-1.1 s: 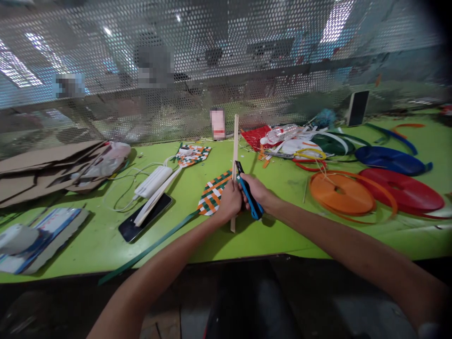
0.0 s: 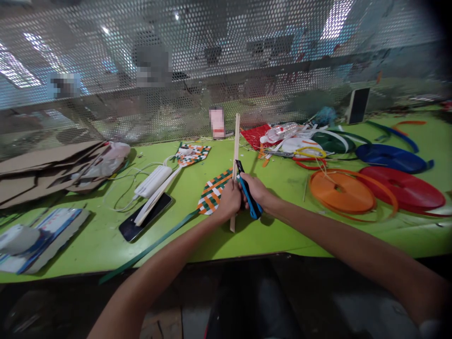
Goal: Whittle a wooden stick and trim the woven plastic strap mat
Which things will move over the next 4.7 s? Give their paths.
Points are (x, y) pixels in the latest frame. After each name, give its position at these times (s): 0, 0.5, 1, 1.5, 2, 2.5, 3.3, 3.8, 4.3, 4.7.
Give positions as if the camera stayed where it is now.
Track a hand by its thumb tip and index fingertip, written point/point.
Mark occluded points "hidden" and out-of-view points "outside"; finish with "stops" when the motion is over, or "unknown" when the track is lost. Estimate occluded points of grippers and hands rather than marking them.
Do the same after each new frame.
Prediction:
long pale wooden stick: (235, 171) (236, 171) (236, 169) (235, 168) (233, 168) (239, 175) (215, 161) (203, 153) (215, 158) (222, 158)
blue and black utility knife: (248, 192) (248, 192) (249, 191) (247, 191) (253, 163) (261, 161) (277, 152) (282, 151) (270, 153) (253, 162)
orange, green and white woven strap mat: (218, 191) (218, 191) (218, 191) (217, 191) (237, 191) (238, 189) (230, 185) stops
left hand: (237, 179)/(239, 188) (237, 180)/(239, 189) (238, 178)/(240, 187) (238, 177)/(239, 185) (235, 176)/(233, 183) (243, 186)/(239, 195) (206, 177)/(196, 173) (207, 162)/(200, 168) (216, 169)/(213, 175) (221, 173)/(219, 180)
right hand: (241, 175)/(240, 187) (242, 175)/(241, 187) (242, 174)/(240, 186) (241, 174)/(240, 188) (252, 166)/(252, 164) (272, 161)/(271, 161) (272, 154)/(276, 157) (272, 152)/(285, 159) (266, 158)/(270, 153) (250, 169)/(250, 160)

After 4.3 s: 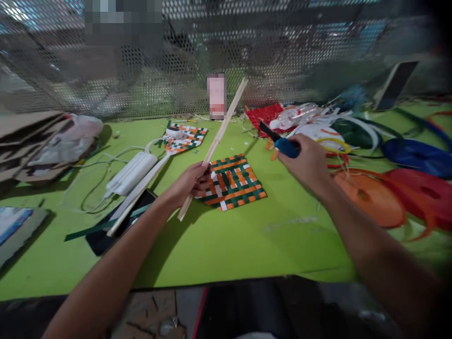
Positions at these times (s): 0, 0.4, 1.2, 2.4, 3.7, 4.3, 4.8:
long pale wooden stick: (213, 149) (222, 151) (241, 169) (234, 189) (241, 221) (254, 192) (199, 238)
blue and black utility knife: (284, 145) (261, 157) (259, 164) (253, 166) (266, 183) (277, 172) (402, 124)
left hand: (213, 164)/(209, 172) (220, 171)/(217, 180) (234, 185)/(237, 194) (233, 190)/(229, 211) (255, 248)/(237, 275) (256, 230)/(252, 253) (223, 261)/(216, 291)
right hand: (278, 151)/(283, 144) (257, 166)/(258, 153) (256, 169)/(262, 164) (263, 169)/(261, 166) (270, 186)/(270, 182) (285, 178)/(283, 170) (347, 145)/(342, 156)

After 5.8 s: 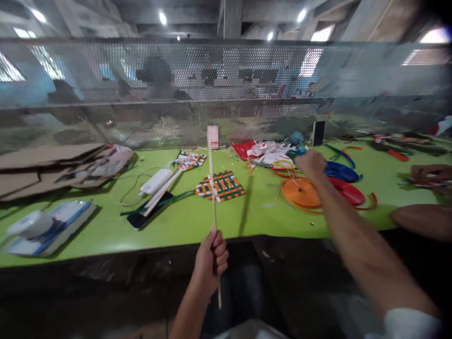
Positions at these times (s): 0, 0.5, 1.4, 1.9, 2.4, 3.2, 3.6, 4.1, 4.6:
long pale wooden stick: (215, 215) (234, 192) (235, 189) (216, 206) (235, 192) (230, 214) (232, 215) (239, 217) (231, 225)
blue and black utility knife: (299, 152) (246, 197) (247, 197) (280, 177) (249, 199) (247, 205) (252, 205) (258, 189) (276, 162)
left hand: (221, 220)/(215, 240) (235, 215)/(234, 235) (235, 214)/(232, 236) (226, 222)/(222, 245) (236, 218)/(233, 241) (233, 227)/(229, 249) (235, 228)/(231, 250) (242, 236)/(236, 258) (233, 239)/(224, 255)
right hand: (283, 165)/(285, 173) (250, 198)/(249, 198) (249, 201)/(248, 202) (274, 177)/(276, 181) (249, 205)/(247, 203) (252, 207)/(250, 204) (256, 205)/(255, 201) (262, 191)/(262, 189) (278, 170)/(279, 163)

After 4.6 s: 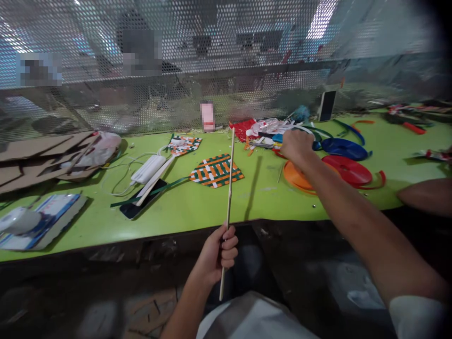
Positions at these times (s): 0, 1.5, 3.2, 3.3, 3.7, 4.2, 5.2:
long pale wooden stick: (229, 210) (229, 204) (205, 208) (198, 224) (226, 187) (194, 229) (211, 205)
blue and black utility knife: (278, 137) (245, 195) (306, 147) (317, 143) (251, 194) (311, 145) (295, 147)
left hand: (231, 225)/(223, 239) (232, 224)/(226, 242) (209, 227)/(204, 248) (208, 228)/(203, 248) (229, 219)/(225, 243) (199, 233)/(195, 256) (211, 234)/(209, 260)
right hand: (279, 147)/(281, 138) (252, 196)/(247, 193) (289, 150)/(284, 159) (292, 149)/(288, 156) (256, 196)/(253, 194) (297, 156)/(294, 167) (283, 163)/(280, 169)

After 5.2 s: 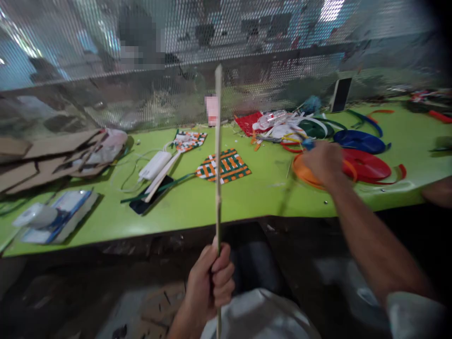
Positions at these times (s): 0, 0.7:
long pale wooden stick: (218, 203) (207, 147)
blue and black utility knife: (308, 144) (249, 136)
left hand: (218, 233)/(216, 258) (210, 149)/(207, 155)
right hand: (293, 160)/(290, 167) (248, 141)/(250, 136)

